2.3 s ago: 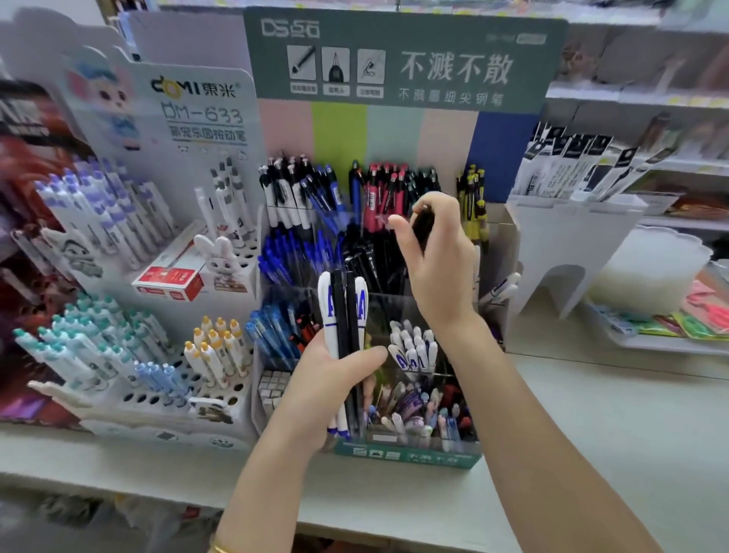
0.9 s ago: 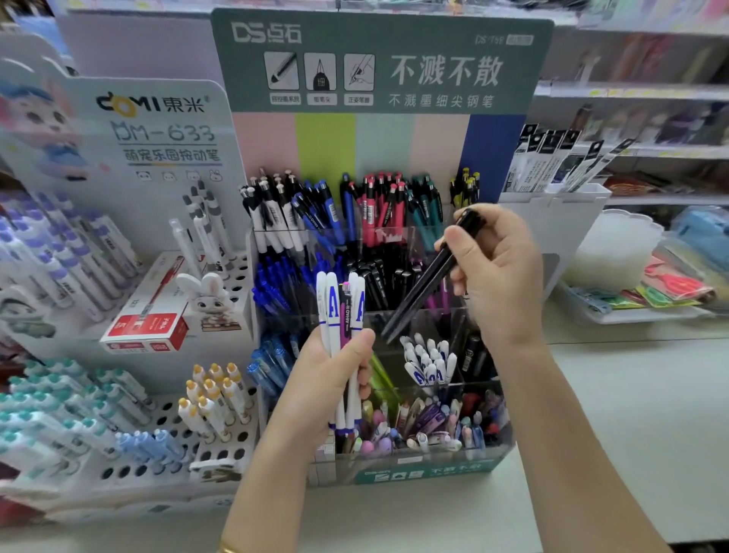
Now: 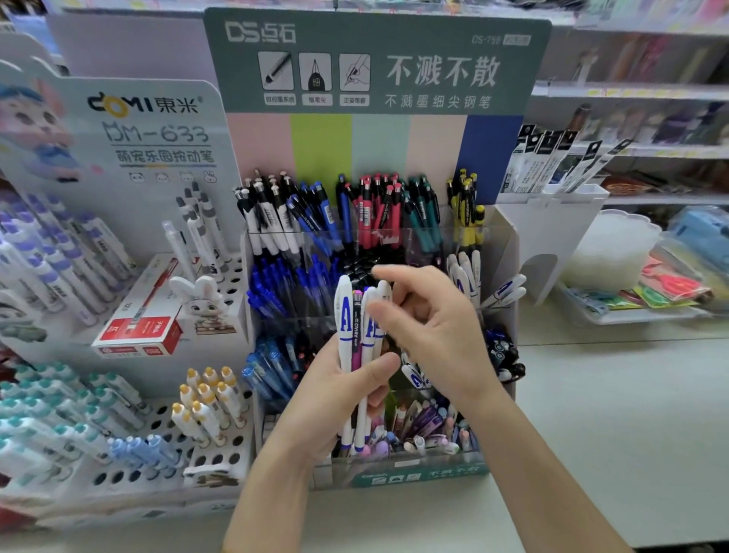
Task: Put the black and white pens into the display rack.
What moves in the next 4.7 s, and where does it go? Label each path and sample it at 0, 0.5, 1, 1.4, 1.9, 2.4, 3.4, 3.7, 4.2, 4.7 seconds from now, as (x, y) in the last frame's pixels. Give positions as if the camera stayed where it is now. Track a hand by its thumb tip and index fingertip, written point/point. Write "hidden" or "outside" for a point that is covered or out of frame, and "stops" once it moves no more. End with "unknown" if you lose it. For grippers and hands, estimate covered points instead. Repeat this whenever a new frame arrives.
bunch of assorted pens: (355, 348) (389, 352) (350, 334) (356, 338) (362, 341) (387, 342) (412, 338) (423, 324) (419, 324) (428, 329)
pair of white and blue pens: (370, 353) (417, 360) (460, 348) (447, 346) (426, 362) hidden hidden hidden hidden hidden
pair of white and blue pens: (344, 342) (382, 345) (347, 328) (348, 331) (347, 340) (383, 336) (457, 325) (489, 298) (521, 277) (489, 288)
bunch of yellow and black pens: hidden hidden hidden (368, 327) (374, 330) (401, 340) (406, 334) (418, 317) (413, 317) (435, 319)
purple and black pen: hidden hidden hidden hidden hidden hidden (426, 330) (438, 317) (427, 322) (424, 323)
left hand: (403, 360)/(389, 356) (429, 342)/(429, 339) (369, 340)/(367, 341) (384, 339)/(382, 346) (396, 344)/(390, 351) (406, 354)/(403, 349) (450, 343)/(432, 347) (462, 330)/(442, 327) (451, 327)/(437, 321) (452, 341)/(457, 318)
right hand: (372, 294)/(373, 265) (410, 329)/(419, 304) (468, 312)/(490, 311) (430, 336)/(452, 332) (422, 362)/(429, 343) (417, 311)/(413, 296) (468, 300)/(457, 289) (529, 266)/(523, 257) (526, 256)/(543, 224) (484, 279)/(492, 261)

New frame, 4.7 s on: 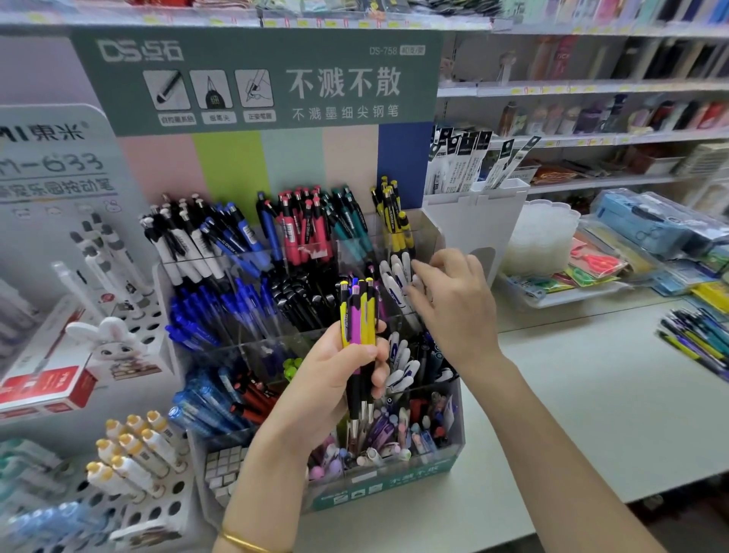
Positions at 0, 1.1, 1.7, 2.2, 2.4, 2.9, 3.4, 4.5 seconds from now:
bunch of assorted pens: (359, 342) (330, 315) (361, 273) (355, 274) (357, 276) (348, 287) (356, 294) (323, 350)
bunch of yellow and black pens: (364, 331) (393, 301) (393, 300) (447, 169) (415, 174) (422, 169) (410, 211) (411, 222)
purple and black pen: (354, 336) (334, 309) (368, 269) (356, 272) (355, 272) (346, 287) (349, 298) (376, 290)
left hand: (382, 351)/(388, 326) (355, 312)/(359, 324) (374, 303)/(377, 275) (371, 279)/(384, 258) (374, 276)/(390, 248) (358, 293)/(385, 267) (361, 289)/(396, 264) (331, 349)/(355, 331)
right hand: (415, 283)/(421, 264) (376, 257)/(384, 261) (375, 258)/(381, 264) (456, 132)/(466, 135) (407, 148)/(420, 141) (428, 117)/(438, 119) (412, 186)/(417, 198) (370, 281)/(375, 263)

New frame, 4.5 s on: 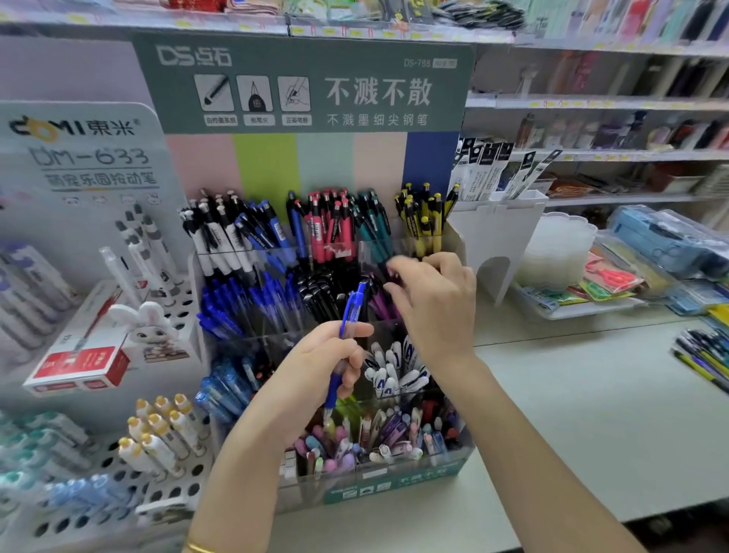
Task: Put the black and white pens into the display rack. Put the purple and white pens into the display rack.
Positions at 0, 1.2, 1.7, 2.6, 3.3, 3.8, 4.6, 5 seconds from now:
bunch of assorted pens: (344, 345) (235, 316) hidden hidden hidden hidden hidden hidden
pile of assorted pens: (704, 358) (704, 358) (704, 358) (704, 358) (712, 357) (684, 360) (704, 358) (712, 361)
bunch of teal, black and mixed pens: hidden hidden hidden (716, 368) (703, 350) (670, 350) (664, 346) (657, 348)
left hand: (352, 344)/(375, 329) (214, 369)/(228, 343) (485, 396)/(502, 385) outside/(698, 378) (728, 368)/(679, 345) (690, 371)/(654, 345) (680, 370)/(641, 337) (664, 368)/(639, 349)
right hand: (391, 282)/(397, 264) (233, 308)/(240, 288) (512, 358)/(507, 350) outside outside (707, 382)/(703, 360) (716, 360)/(715, 343) (727, 359)/(722, 345)

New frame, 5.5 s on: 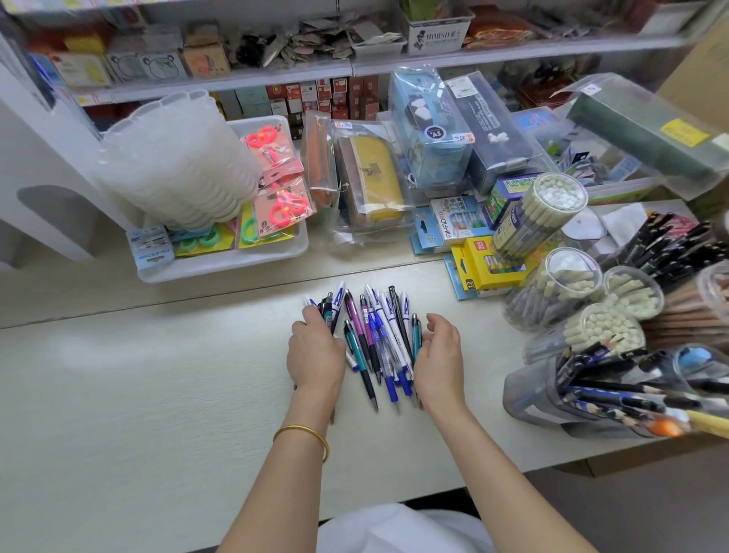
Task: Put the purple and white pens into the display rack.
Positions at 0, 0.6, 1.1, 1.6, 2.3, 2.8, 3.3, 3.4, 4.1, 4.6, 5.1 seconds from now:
bunch of teal, black and mixed pens: (326, 317) (323, 320) (305, 281) (309, 313) outside outside outside outside outside outside outside
pair of white and blue pens: hidden (325, 295) (288, 246) (319, 289) outside outside outside outside outside hidden hidden
left hand: (331, 337)/(315, 319) (328, 331)/(309, 321) (330, 274)/(303, 261) (347, 323)/(327, 298) outside outside outside outside outside outside outside
right hand: (434, 343)/(431, 313) (434, 344)/(432, 315) (367, 323)/(341, 337) (327, 312)/(312, 306) outside outside outside outside outside unknown

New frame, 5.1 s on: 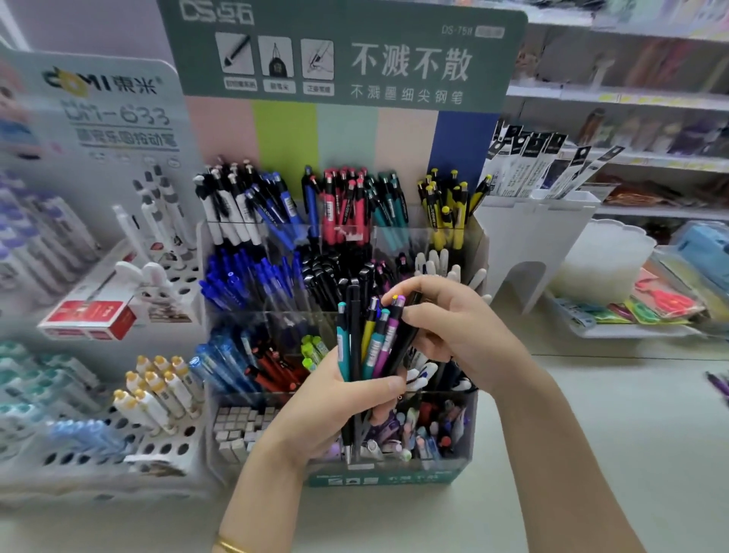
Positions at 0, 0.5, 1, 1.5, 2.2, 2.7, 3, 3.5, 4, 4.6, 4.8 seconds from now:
bunch of teal, black and mixed pens: (368, 353) (369, 350) (386, 342) (394, 327) (387, 279) (387, 246) (390, 240) (386, 234) (394, 246) (364, 277) (354, 288)
pair of yellow and black pens: (369, 331) (420, 296) (455, 356) (459, 329) (513, 194) (482, 188) (453, 201) stops
bunch of black pens: (401, 340) (406, 339) (412, 335) (418, 332) (413, 270) (410, 231) (414, 225) (410, 220) (419, 237) (407, 284) (430, 282)
purple and black pen: (388, 339) (394, 333) hidden hidden (406, 263) (400, 230) (404, 224) (400, 215) (408, 225) (384, 253) (368, 271)
left hand: (412, 384)/(401, 371) (402, 389)/(398, 374) (410, 369)/(406, 361) (420, 365)/(412, 353) (409, 302)/(403, 293) (415, 262)/(410, 250) (420, 258)/(417, 247) (421, 251)/(415, 237) (436, 260)/(431, 237) (404, 286)/(416, 271) (384, 299)/(380, 297)
right hand: (401, 310)/(384, 307) (420, 256)/(421, 257) (412, 307)/(400, 290) (422, 279)/(419, 281) (557, 153)/(550, 171) (496, 151)/(498, 160) (438, 193)/(462, 171) (421, 200)/(488, 170) (460, 168)/(481, 147) (407, 216)/(403, 238) (432, 199)/(435, 218)

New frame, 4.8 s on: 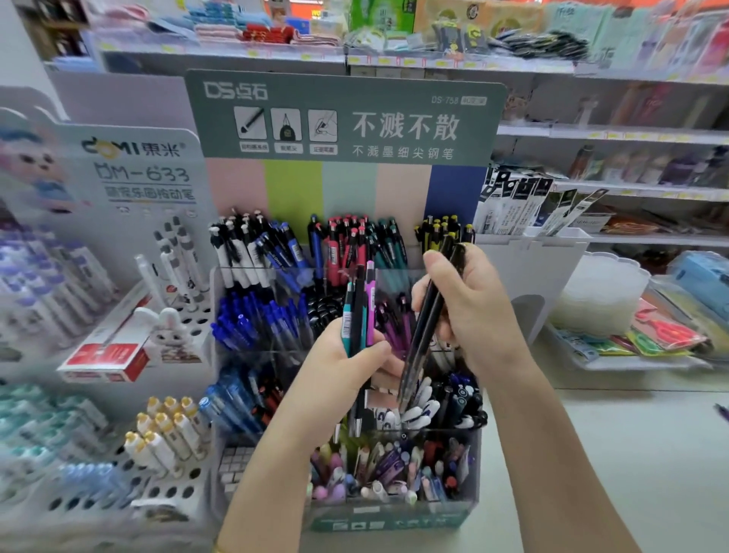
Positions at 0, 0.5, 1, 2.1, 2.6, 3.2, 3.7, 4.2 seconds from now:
bunch of teal, black and mixed pens: (358, 331) (367, 337) (275, 326) (272, 329) (268, 331) (315, 354) (324, 353) (330, 348)
bunch of black pens: (428, 325) (398, 363) (392, 304) (348, 315) hidden hidden hidden hidden
purple and black pen: (370, 314) (329, 312) (286, 310) (283, 309) (282, 309) (374, 309) (397, 325) hidden
translucent blue pen: hidden hidden hidden hidden hidden (331, 327) (342, 349) (355, 348)
left hand: (386, 340)/(382, 339) (403, 355)/(389, 346) (304, 325)/(297, 336) (300, 319)/(295, 325) (297, 319)/(292, 332) (346, 342)/(363, 331) (355, 344)/(373, 333) (363, 344)/(380, 332)
right hand: (427, 249)/(432, 266) (379, 295)/(385, 301) (399, 251)/(418, 243) (335, 319)/(371, 272) (314, 310)/(340, 284) (390, 264)/(388, 246) (394, 299)/(397, 286) (358, 301)/(351, 305)

